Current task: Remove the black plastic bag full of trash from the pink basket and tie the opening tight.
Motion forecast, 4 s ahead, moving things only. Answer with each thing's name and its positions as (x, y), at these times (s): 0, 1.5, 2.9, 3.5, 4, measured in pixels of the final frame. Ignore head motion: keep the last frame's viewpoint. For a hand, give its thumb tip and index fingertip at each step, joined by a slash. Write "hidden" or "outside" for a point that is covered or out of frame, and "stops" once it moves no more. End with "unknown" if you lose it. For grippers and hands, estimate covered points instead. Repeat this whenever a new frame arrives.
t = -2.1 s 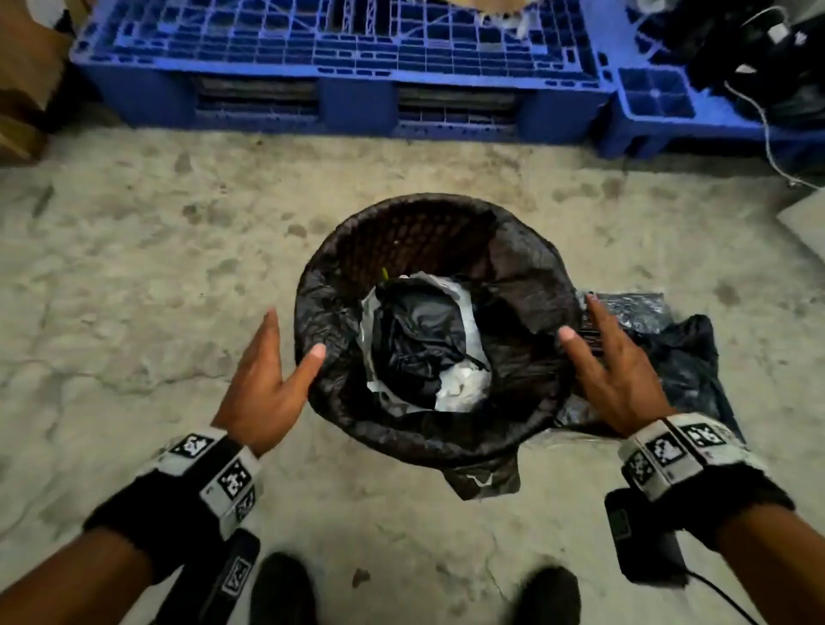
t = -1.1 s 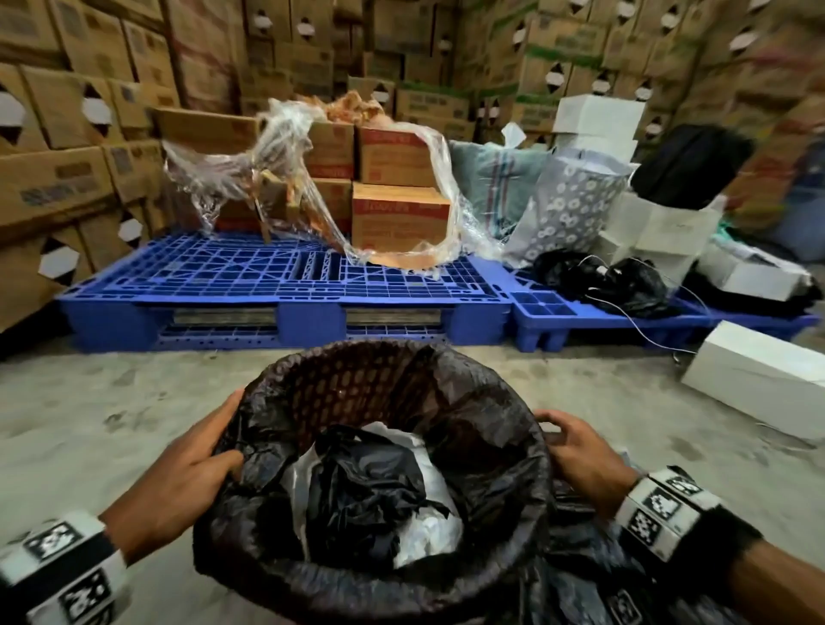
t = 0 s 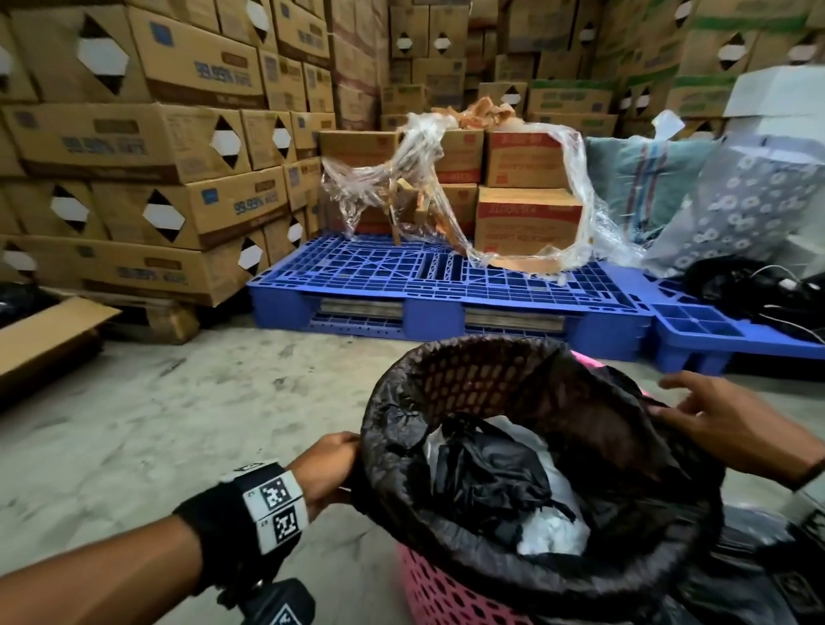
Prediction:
black plastic bag full of trash: (535, 477) (515, 452) (528, 460) (502, 460) (509, 469)
left hand: (372, 450)/(385, 455) (512, 344)/(541, 344) (559, 329)/(529, 373) (500, 359)/(478, 381) (512, 360)/(506, 384)
right hand: (635, 409)/(653, 393) (509, 348)/(530, 345) (554, 313)/(551, 308) (514, 370)/(518, 367) (528, 361)/(523, 354)

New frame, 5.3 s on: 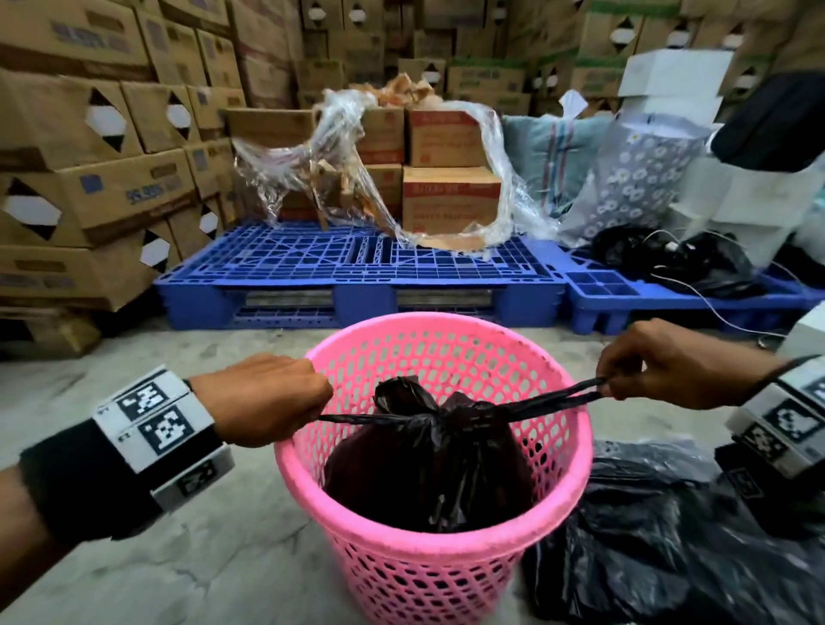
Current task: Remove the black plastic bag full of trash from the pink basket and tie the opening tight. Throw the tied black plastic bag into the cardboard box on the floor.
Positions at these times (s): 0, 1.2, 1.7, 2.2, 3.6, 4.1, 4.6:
black plastic bag full of trash: (432, 461) (421, 453) (421, 454) (424, 454) (437, 429) outside hidden
left hand: (322, 407)/(317, 405) (406, 359)/(397, 385) (410, 354)/(412, 372) (406, 361)/(413, 362) (423, 341)/(418, 344) outside unknown
right hand: (604, 387)/(608, 397) (416, 369)/(410, 368) (422, 354)/(424, 356) (434, 362)/(436, 360) (532, 382)/(513, 352) outside unknown

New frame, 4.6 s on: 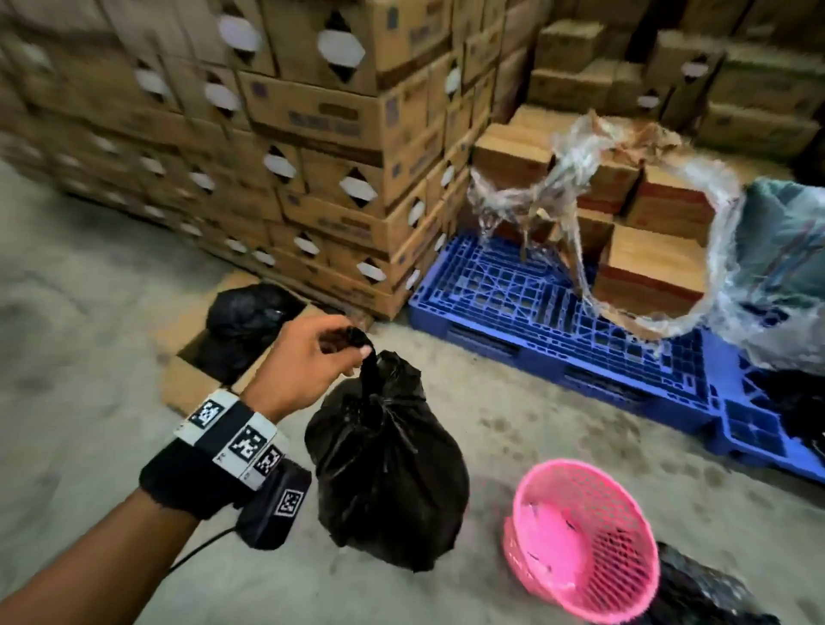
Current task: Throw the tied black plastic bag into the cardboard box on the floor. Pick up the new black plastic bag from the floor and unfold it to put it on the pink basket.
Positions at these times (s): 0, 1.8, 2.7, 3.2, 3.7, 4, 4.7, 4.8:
new black plastic bag: (690, 598) (690, 598) (690, 598) (690, 598) outside (671, 608) outside (759, 621)

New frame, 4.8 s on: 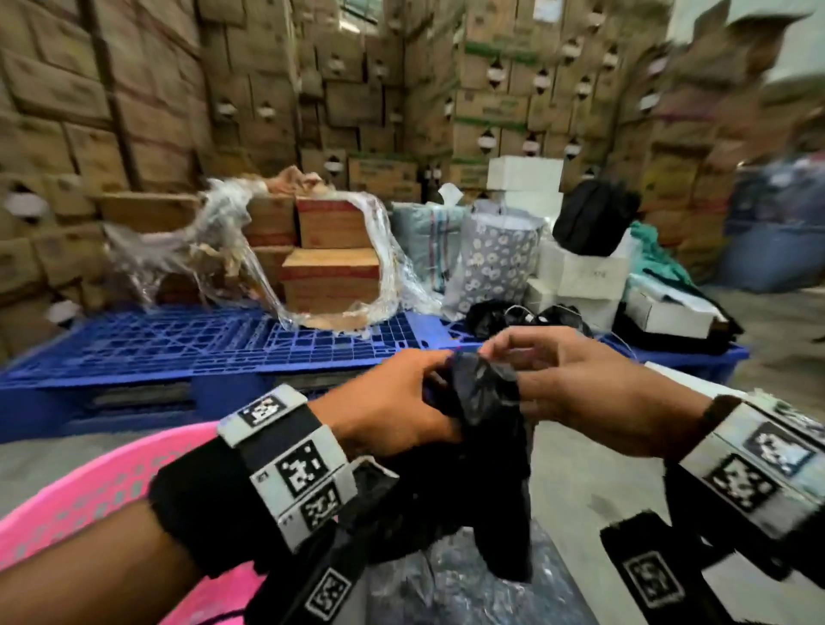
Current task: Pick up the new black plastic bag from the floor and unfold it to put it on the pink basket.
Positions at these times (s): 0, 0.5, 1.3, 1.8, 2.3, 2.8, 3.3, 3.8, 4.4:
new black plastic bag: (470, 451) (132, 269) (75, 445) (159, 528) (129, 575) outside outside outside outside
left hand: (472, 426)/(484, 389) outside (83, 480)/(90, 434) (113, 513)/(126, 503) (106, 535)/(89, 538) outside outside outside outside
right hand: (488, 396)/(478, 377) (107, 348)/(102, 327) (126, 422)/(115, 414) (209, 500)/(197, 473) (169, 550)/(192, 543) (228, 594)/(256, 580) outside outside outside/(244, 581)

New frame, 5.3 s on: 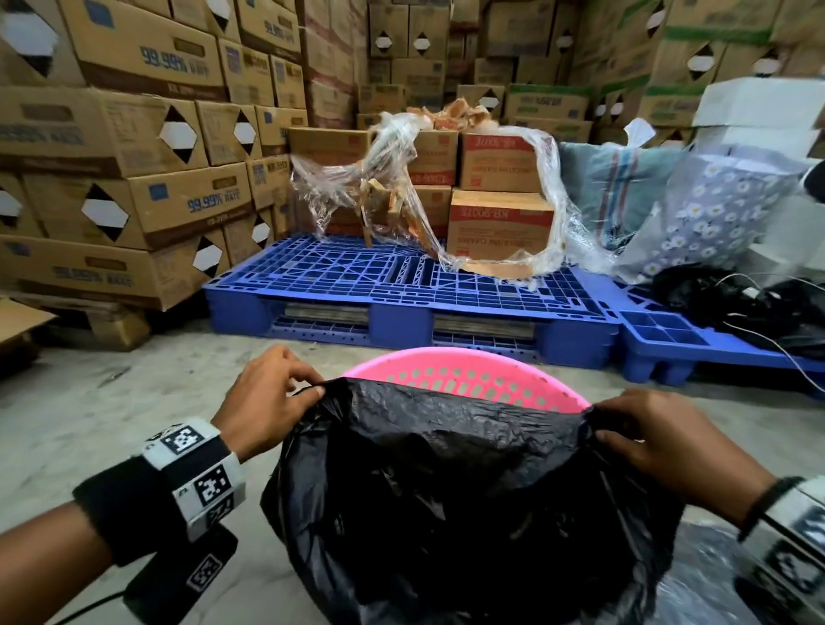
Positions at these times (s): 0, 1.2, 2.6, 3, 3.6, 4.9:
new black plastic bag: (470, 509) (463, 522) (396, 432) (388, 452) (434, 472) (459, 531)
pink plastic basket: (470, 496) (463, 529) (408, 541) (424, 540) stops
left hand: (323, 388)/(326, 387) (310, 451)/(312, 398) (406, 532)/(398, 480) (383, 568)/(374, 553) (303, 604)/(310, 618) (338, 501)/(324, 517)
right hand: (595, 438)/(584, 427) (595, 459)/(609, 477) (519, 562)/(533, 537) (506, 489)/(496, 479) (543, 576)/(564, 580) (406, 573)/(365, 465)

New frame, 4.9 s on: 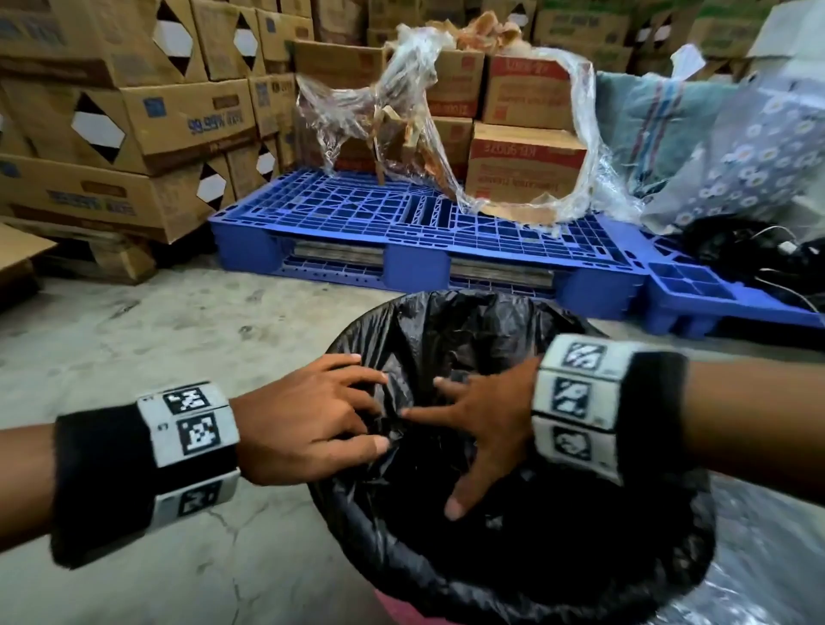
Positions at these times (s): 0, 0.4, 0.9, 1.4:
new black plastic bag: (509, 470) (517, 452) (506, 461) (491, 441)
left hand: (391, 438)/(367, 453) (377, 436)/(332, 455) (373, 432)/(369, 449) (391, 389)/(388, 308)
right hand: (456, 508)/(404, 404) (437, 510)/(406, 430) (446, 401)/(435, 361) (642, 432)/(641, 361)

